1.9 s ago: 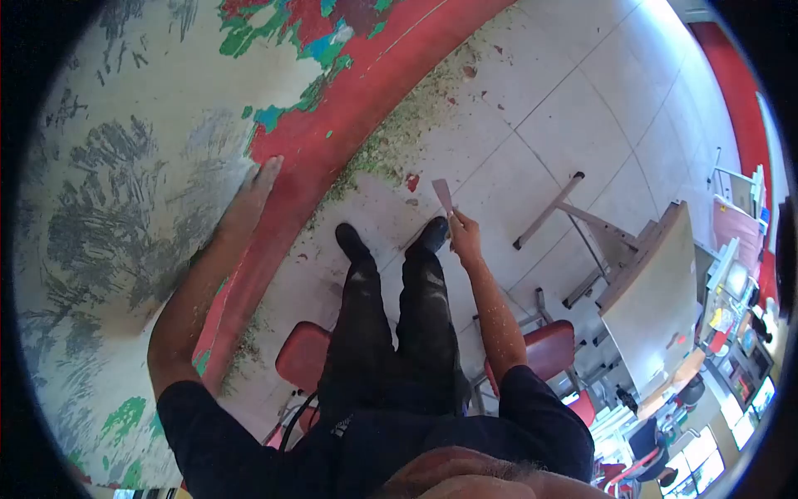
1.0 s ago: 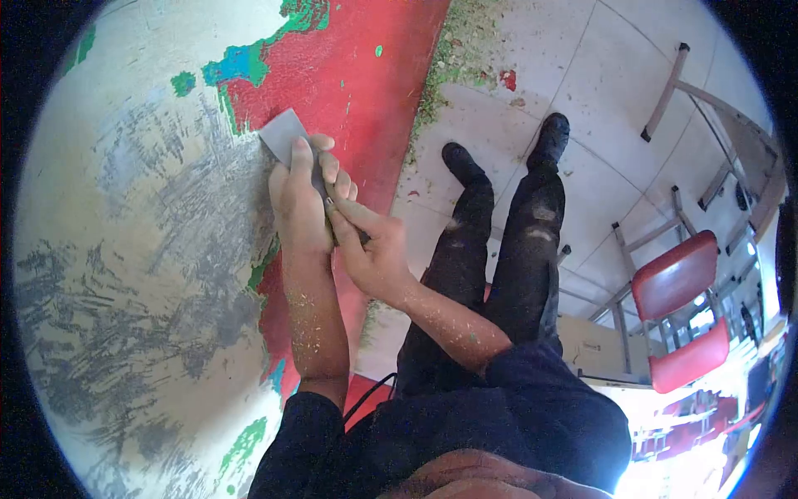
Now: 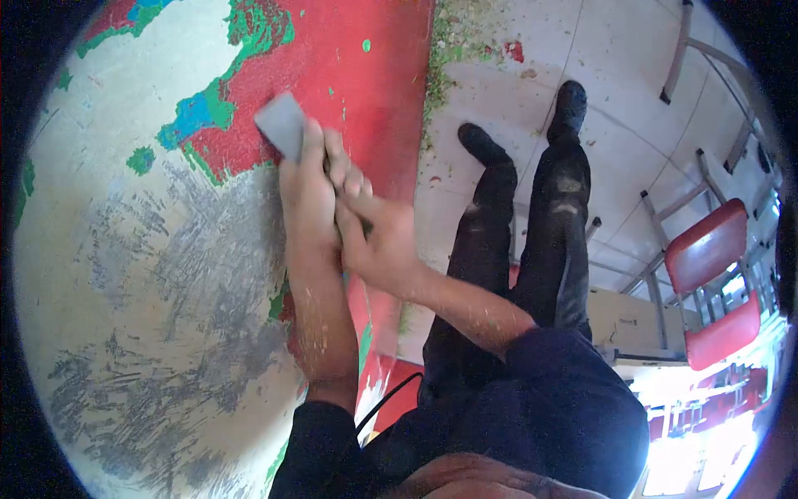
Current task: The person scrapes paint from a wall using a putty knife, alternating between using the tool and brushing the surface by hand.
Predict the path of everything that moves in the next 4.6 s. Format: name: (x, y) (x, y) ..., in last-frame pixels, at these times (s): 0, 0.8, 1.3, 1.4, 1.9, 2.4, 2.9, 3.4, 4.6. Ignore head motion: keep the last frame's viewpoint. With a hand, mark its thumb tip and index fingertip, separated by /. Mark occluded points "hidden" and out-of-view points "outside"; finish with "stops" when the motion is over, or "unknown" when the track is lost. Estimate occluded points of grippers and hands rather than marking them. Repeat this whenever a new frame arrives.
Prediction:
metal putty knife with yellowish handle: (318, 165) (322, 202) (323, 215) (320, 206) (324, 202) (313, 197) (331, 213) (333, 219) (309, 190)
left hand: (308, 136)/(332, 170) (307, 168)/(331, 194) (311, 181)/(332, 197) (307, 171)/(332, 183) (299, 167)/(339, 174) (288, 163)/(315, 192) (301, 172)/(324, 198) (306, 181)/(328, 206) (286, 144)/(311, 175)
right hand: (343, 220)/(340, 210) (348, 232)/(341, 239) (349, 241)/(336, 217) (346, 234)/(331, 209) (360, 223)/(349, 215) (343, 210)/(353, 240) (353, 228)/(358, 249) (354, 227)/(359, 238) (337, 211)/(340, 234)

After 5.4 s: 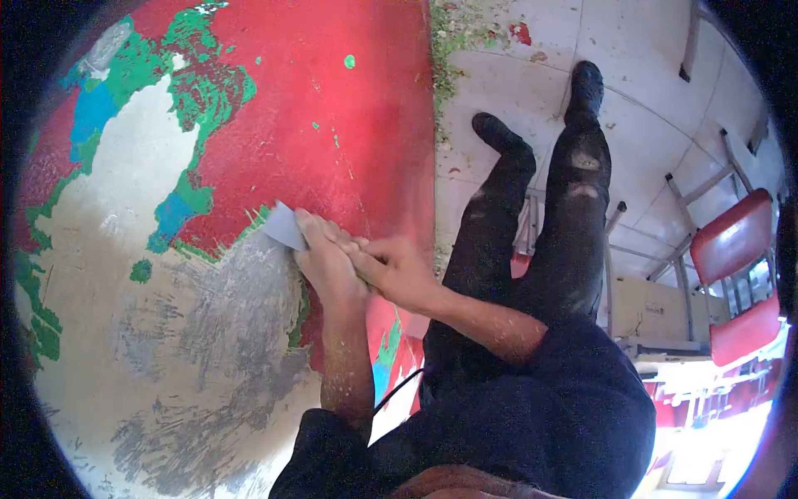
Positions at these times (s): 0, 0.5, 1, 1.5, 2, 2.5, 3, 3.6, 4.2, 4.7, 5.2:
metal putty knife with yellowish handle: (329, 251) (338, 276) (316, 266) (311, 269) (299, 275) (300, 296) (309, 307) (281, 298) (258, 283) (302, 281) (299, 279)
left hand: (298, 210)/(323, 235) (304, 243)/(330, 264) (282, 224)/(310, 251) (271, 232)/(301, 257) (263, 237)/(290, 261) (260, 260)/(294, 282) (265, 269)/(298, 291) (228, 262)/(268, 286) (203, 248)/(247, 273) (255, 244)/(289, 268) (255, 243)/(287, 267)
right hand: (349, 252)/(361, 272) (361, 274)/(375, 293) (337, 264)/(343, 279) (337, 277)/(342, 283) (327, 286)/(334, 293) (323, 301)/(330, 302) (326, 307)/(338, 313) (303, 302)/(323, 310) (297, 290)/(299, 285) (330, 290)/(342, 295) (327, 289)/(342, 300)

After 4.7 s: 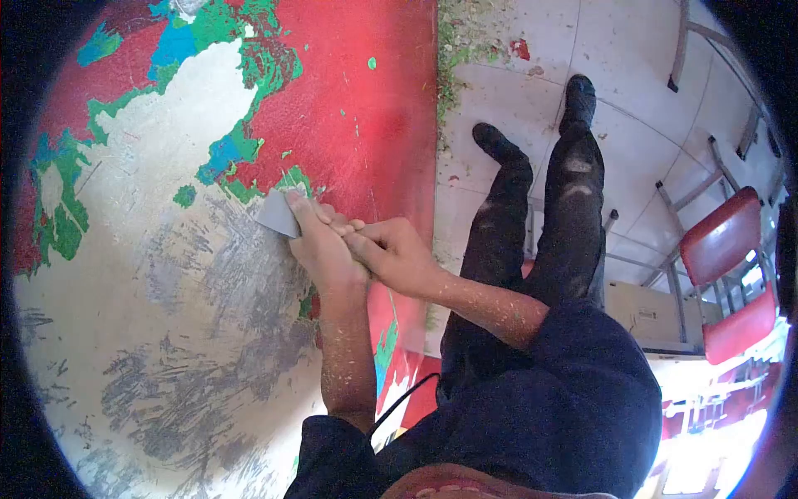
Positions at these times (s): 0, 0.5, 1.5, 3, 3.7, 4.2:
metal putty knife with yellowish handle: (327, 236) (324, 234) (369, 118) (641, 138) (637, 109) (482, 170)
left hand: (289, 197)/(318, 221) (289, 197)/(317, 220) (339, 194)/(260, 145) (317, 165)/(304, 117) (260, 198)/(203, 177) (401, 213)/(391, 186)
right hand: (352, 246)/(360, 257) (349, 245)/(359, 262) (401, 133)/(380, 154) (647, 140)/(640, 153) (643, 111)/(639, 125) (503, 179)/(488, 174)

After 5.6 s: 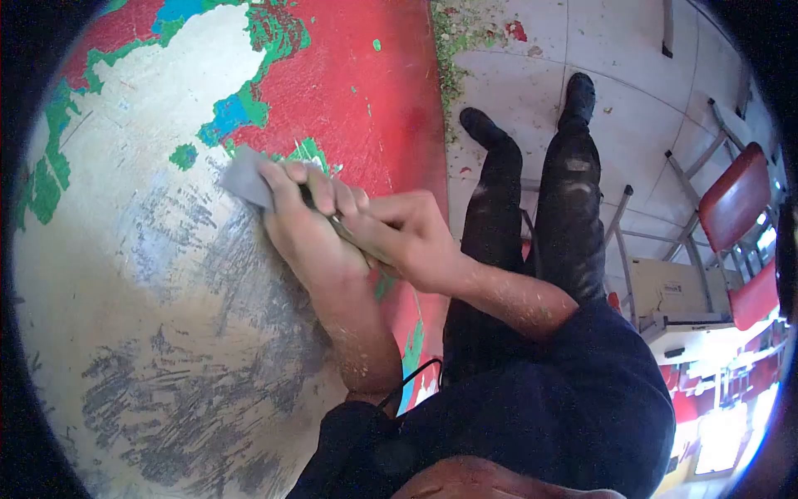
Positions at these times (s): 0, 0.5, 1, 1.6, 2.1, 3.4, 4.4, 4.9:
metal putty knife with yellowish handle: (312, 208) (338, 199) (345, 205) (338, 210) (323, 202) (336, 204) (309, 185) (313, 184)
left hand: (262, 168)/(301, 176) (296, 160)/(342, 166) (308, 161)/(343, 171) (298, 166)/(333, 178) (270, 164)/(312, 179) (293, 160)/(327, 178) (261, 135)/(300, 157) (267, 147)/(313, 170)
right hand: (351, 224)/(370, 256) (373, 230)/(364, 207) (383, 236)/(377, 224) (376, 236)/(385, 251) (365, 225)/(376, 242) (375, 223)/(392, 247) (351, 209)/(361, 232) (355, 204)/(362, 224)

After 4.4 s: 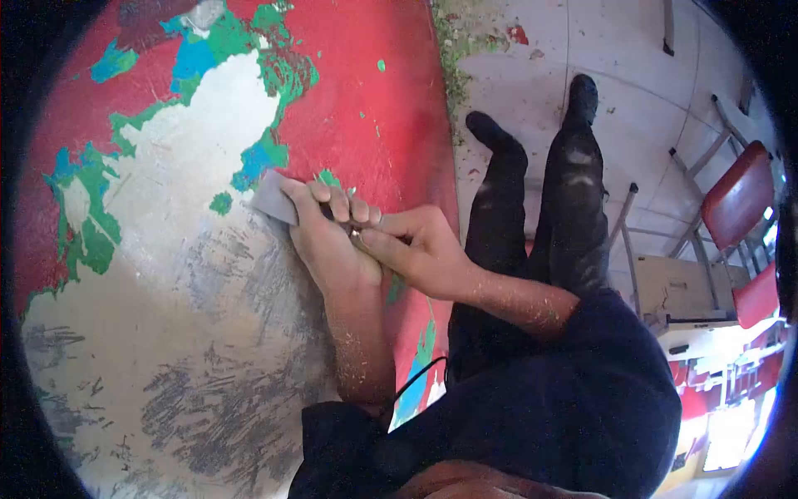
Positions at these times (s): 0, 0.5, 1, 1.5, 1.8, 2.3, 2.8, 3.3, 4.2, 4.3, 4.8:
metal putty knife with yellowish handle: (330, 222) (334, 219) (348, 233) (341, 227) (341, 228) (312, 213) (467, 93) hidden (706, 287) (679, 274) (673, 287)
left hand: (287, 181)/(322, 199) (291, 189)/(333, 208) (302, 194)/(337, 214) (295, 188)/(329, 205) (289, 189)/(332, 204) (260, 178)/(308, 192) (356, 188)/(296, 169) (358, 275)/(348, 247) (474, 305)/(467, 294) (472, 306)/(469, 298) (413, 352)/(412, 336)
right hand: (367, 240)/(375, 257) (369, 234)/(376, 249) (383, 252)/(397, 270) (375, 240)/(389, 262) (371, 244)/(388, 265) (351, 231)/(362, 248) (495, 114)/(470, 100) unknown

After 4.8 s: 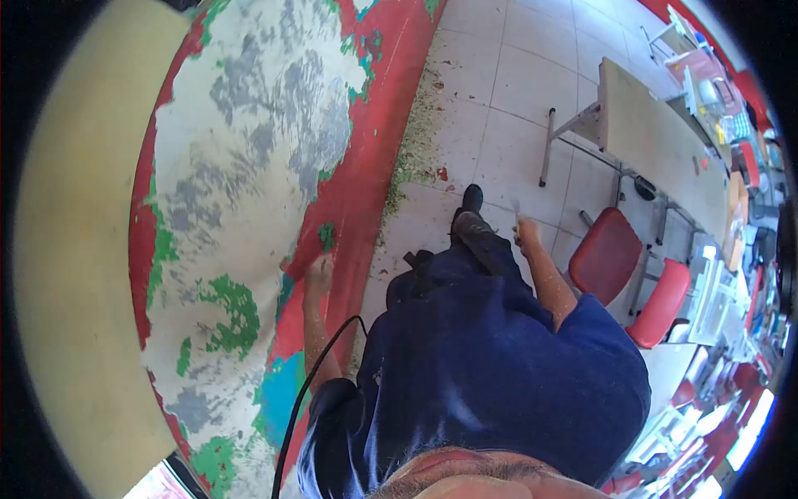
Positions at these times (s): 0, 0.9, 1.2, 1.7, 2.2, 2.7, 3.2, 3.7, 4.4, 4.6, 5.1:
metal putty knife with yellowish handle: (519, 218) (383, 29) (357, 27) (358, 25) (362, 38) (362, 42) (357, 35) (353, 31) (349, 27) (353, 35) (355, 47)
left hand: (328, 258)/(329, 256) (375, 19)/(387, 22) (349, 15)/(361, 23) (353, 13)/(361, 21) (356, 27)/(364, 35) (355, 30)/(365, 38) (350, 21)/(359, 29) (339, 22)/(351, 30) (343, 13)/(354, 23) (343, 23)/(353, 31) (346, 34)/(356, 42)
right hand: (521, 216)/(514, 222) (398, 35)/(387, 30) (371, 33)/(360, 34) (370, 38)/(367, 48) (373, 47)/(368, 43) (371, 51)/(368, 45) (367, 42)/(361, 49) (368, 35)/(361, 40) (364, 38)/(358, 42) (367, 43)/(361, 47) (367, 52)/(362, 60)

